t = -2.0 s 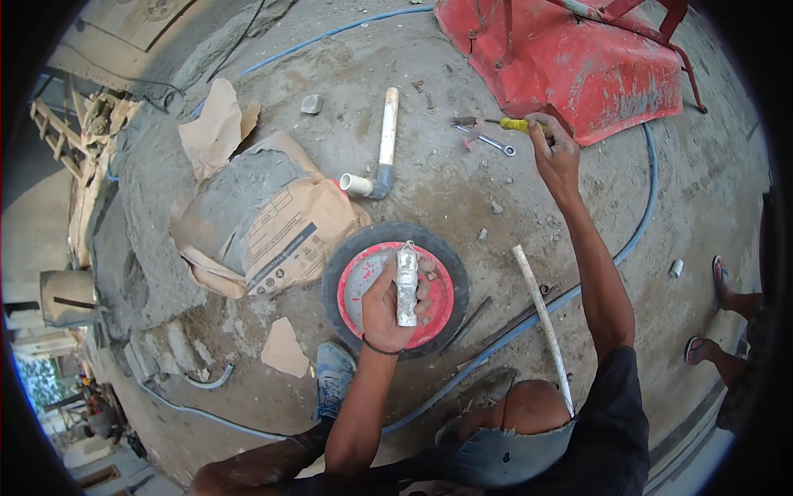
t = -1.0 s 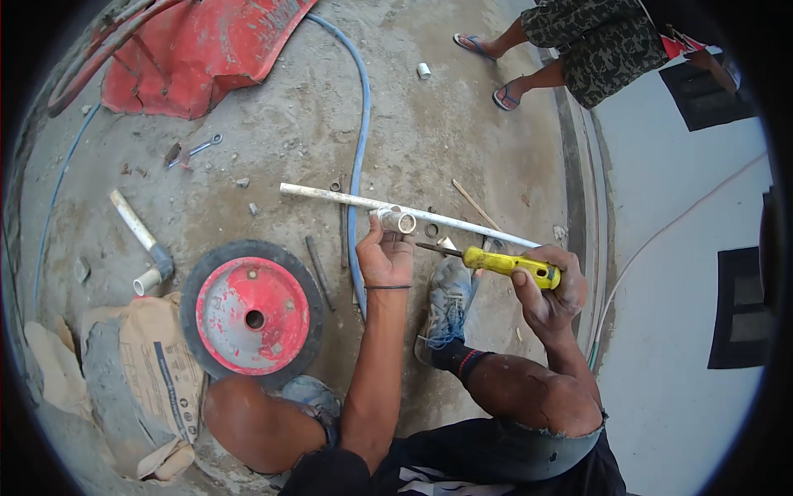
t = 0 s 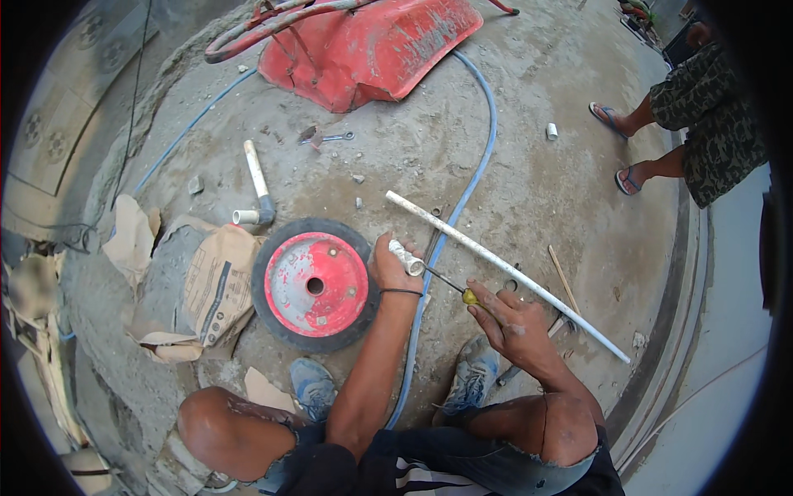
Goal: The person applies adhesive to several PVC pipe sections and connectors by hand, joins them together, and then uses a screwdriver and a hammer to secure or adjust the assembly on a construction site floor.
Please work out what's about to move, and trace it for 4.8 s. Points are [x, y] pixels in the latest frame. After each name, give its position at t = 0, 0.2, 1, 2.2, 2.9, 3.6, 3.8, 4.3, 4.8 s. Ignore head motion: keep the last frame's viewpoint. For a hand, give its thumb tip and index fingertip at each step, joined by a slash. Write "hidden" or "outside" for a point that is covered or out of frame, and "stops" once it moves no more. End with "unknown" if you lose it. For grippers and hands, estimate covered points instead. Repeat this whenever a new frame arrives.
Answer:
yellow-handled screwdriver: [468, 296] [466, 294] [461, 295] [448, 268] [475, 325] [456, 288] [447, 305] [473, 309] [475, 303]
short string-wrapped PVC pipe piece: [405, 257] [401, 254] [401, 253] [406, 251] [367, 247] [406, 259] [404, 260] [427, 258] [447, 265]
left hand: [387, 231]/[393, 237] [386, 231]/[387, 236] [384, 230]/[385, 234] [391, 223]/[377, 222] [353, 228]/[364, 228] [386, 232]/[405, 233] [381, 225]/[399, 227] [420, 256]/[437, 221] [414, 256]/[470, 235]
right hand: [476, 313]/[473, 282] [471, 315]/[470, 283] [470, 315]/[467, 284] [437, 283]/[446, 260] [475, 343]/[483, 318] [463, 312]/[465, 291] [453, 325]/[457, 305] [474, 320]/[474, 303] [471, 317]/[477, 296]

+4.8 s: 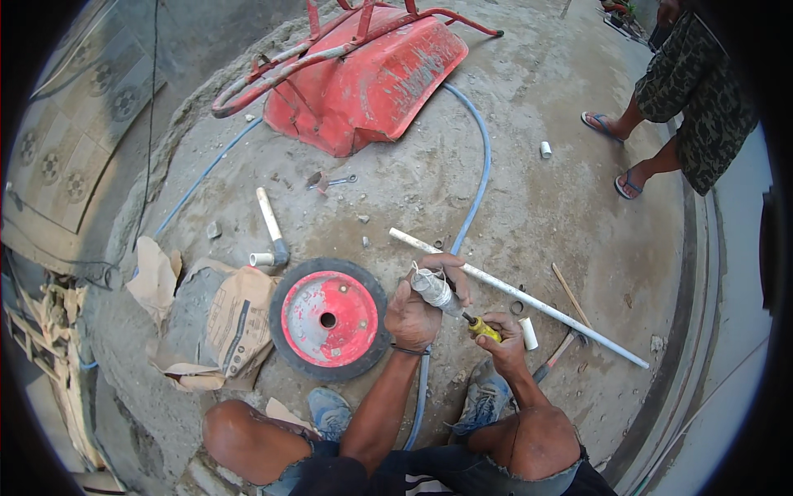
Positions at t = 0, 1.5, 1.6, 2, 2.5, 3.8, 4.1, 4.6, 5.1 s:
yellow-handled screwdriver: [478, 326] [519, 345] [520, 344] [530, 331] [537, 304] [460, 270] [478, 283] [474, 278] [464, 289]
short string-wrapped PVC pipe piece: [435, 291] [491, 343] [492, 343] [500, 338] [492, 330] hidden hidden hidden hidden
claw hammer: [558, 352] [558, 352] [558, 352] [558, 352] [558, 352] [556, 369] [613, 313] [560, 314] [555, 331]
left hand: [403, 286]/[455, 262] [486, 331]/[496, 345] [488, 331]/[495, 349] [513, 341]/[514, 324] [509, 327]/[506, 325] [464, 282]/[462, 280] [474, 287]/[473, 286] [471, 285]/[469, 288] [461, 283]/[461, 288]
right hand: [475, 340]/[480, 319] [519, 355]/[531, 338] [515, 352]/[529, 335] [521, 336]/[538, 317] [525, 312]/[545, 281] [566, 398]/[556, 387] [597, 343]/[617, 307] [564, 353]/[584, 317] [555, 353]/[568, 315]

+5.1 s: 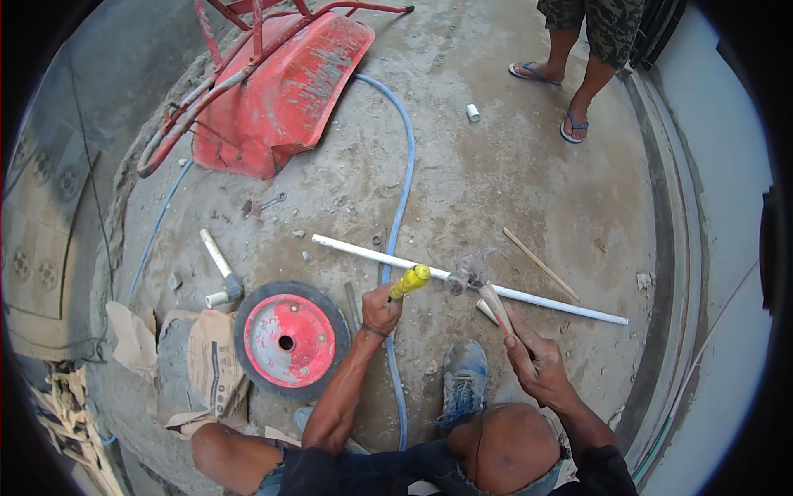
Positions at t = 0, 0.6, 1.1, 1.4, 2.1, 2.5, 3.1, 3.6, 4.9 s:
yellow-handled screwdriver: [408, 283] [427, 284] [335, 253] [333, 268] [342, 282] [354, 264] [399, 308] stops
short string-wrapped PVC pipe piece: hidden hidden [391, 307] [382, 302] [400, 298] [455, 274] [428, 277] stops
claw hammer: [497, 310] [587, 296] [524, 311] [483, 333] [469, 335] stops
left hand: [402, 278]/[404, 283] [419, 283]/[417, 288] [359, 259]/[378, 273] [346, 260]/[352, 265] [360, 271]/[377, 269] [378, 277]/[384, 291] [412, 270]/[410, 248] [406, 269]/[407, 255] [439, 290]/[421, 274]
right hand: [504, 332]/[508, 290] [550, 325]/[556, 289] [531, 323]/[533, 304] [492, 348]/[494, 332] [416, 319]/[423, 293] [486, 285]/[478, 274] [455, 295]/[448, 287] [466, 283]/[462, 288] [452, 252]/[457, 258]

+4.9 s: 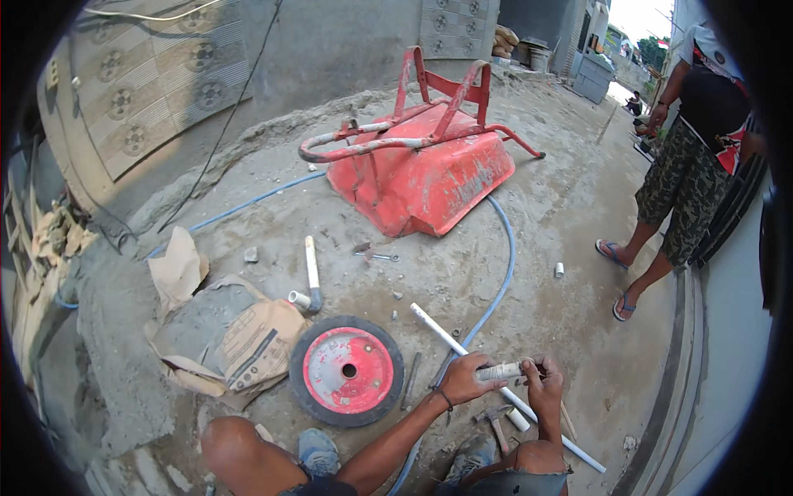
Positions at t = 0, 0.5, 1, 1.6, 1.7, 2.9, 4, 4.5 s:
short string-wrapped PVC pipe piece: [501, 371] [522, 352] [519, 341] [616, 250] [626, 246] [607, 276] [416, 374] [406, 352]
left hand: [503, 385]/[492, 369] [513, 377]/[505, 364] [511, 355]/[519, 339] [517, 402]/[520, 377] [519, 403]/[522, 377] [514, 403]/[515, 380] [433, 366]/[431, 361] [421, 354]/[417, 346]
right hand: [526, 362]/[525, 368] [539, 358]/[540, 341] [538, 354]/[539, 344] [632, 255]/[639, 228] [644, 248]/[651, 221] [628, 271]/[631, 249] [510, 416]/[518, 400] [504, 409]/[512, 394]

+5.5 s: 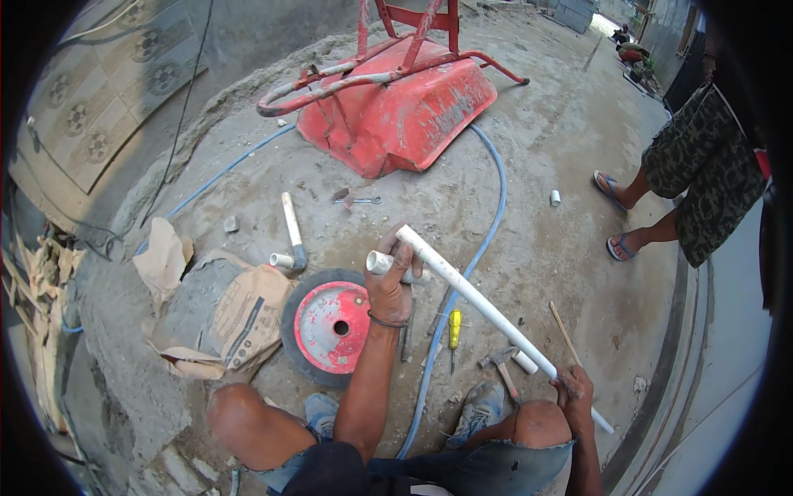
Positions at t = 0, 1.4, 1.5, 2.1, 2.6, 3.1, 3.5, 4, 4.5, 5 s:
short string-wrapped PVC pipe piece: [388, 265] [334, 229] [340, 232] [353, 241] [362, 245] [331, 242] [420, 311] [450, 307] [483, 302] [428, 272]
long white PVC pipe: [511, 331] [541, 323] [544, 327] [557, 334] [556, 335] [581, 333] [551, 361] [568, 405] [564, 378] [540, 387]
short white PVC coupler: [525, 362] [525, 362] [525, 362] [525, 362] [525, 362] [525, 362] [525, 362] [525, 364] [499, 300] [445, 268]
left hand: [408, 246]/[406, 224] [348, 228]/[347, 211] [352, 233]/[354, 215] [363, 242]/[371, 225] [368, 247]/[379, 229] [347, 242]/[346, 226] [431, 303]/[428, 295] [513, 367]/[520, 360] [490, 312]/[490, 292] [440, 280]/[444, 261]
right hand: [556, 381]/[558, 369] [605, 381]/[597, 352] [607, 380]/[597, 353] [615, 384]/[614, 362] [612, 379]/[612, 359] [627, 375]/[625, 364] [563, 392]/[563, 383] [575, 423]/[575, 415] [572, 411]/[571, 401] [564, 414]/[563, 399]

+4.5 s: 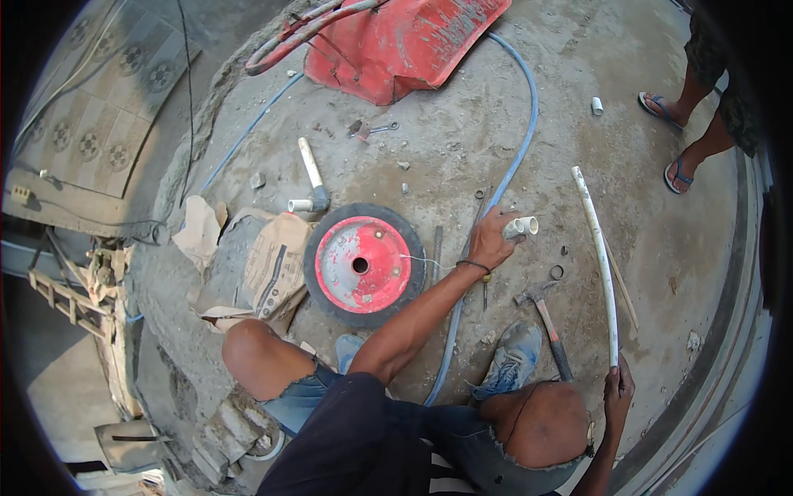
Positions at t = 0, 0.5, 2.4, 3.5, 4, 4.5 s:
short string-wrapped PVC pipe piece: [513, 228] [445, 198] [432, 205] [399, 184] [428, 178] [201, 111]
long white PVC pipe: [612, 322] [580, 334] [573, 339] [571, 334] [573, 331] [496, 209]
short white PVC coupler: [529, 226] [458, 192] [454, 195] [445, 193] [480, 192] [234, 83]
left hand: [522, 240]/[521, 217] [459, 206]/[461, 183] [448, 211]/[452, 190] [427, 183]/[424, 181] [460, 175]/[456, 176] [204, 74]/[219, 74]
right hand: [616, 366]/[617, 352] [602, 372]/[603, 353] [587, 365]/[590, 344] [572, 349]/[576, 329] [563, 346]/[573, 324] [492, 227]/[499, 193]

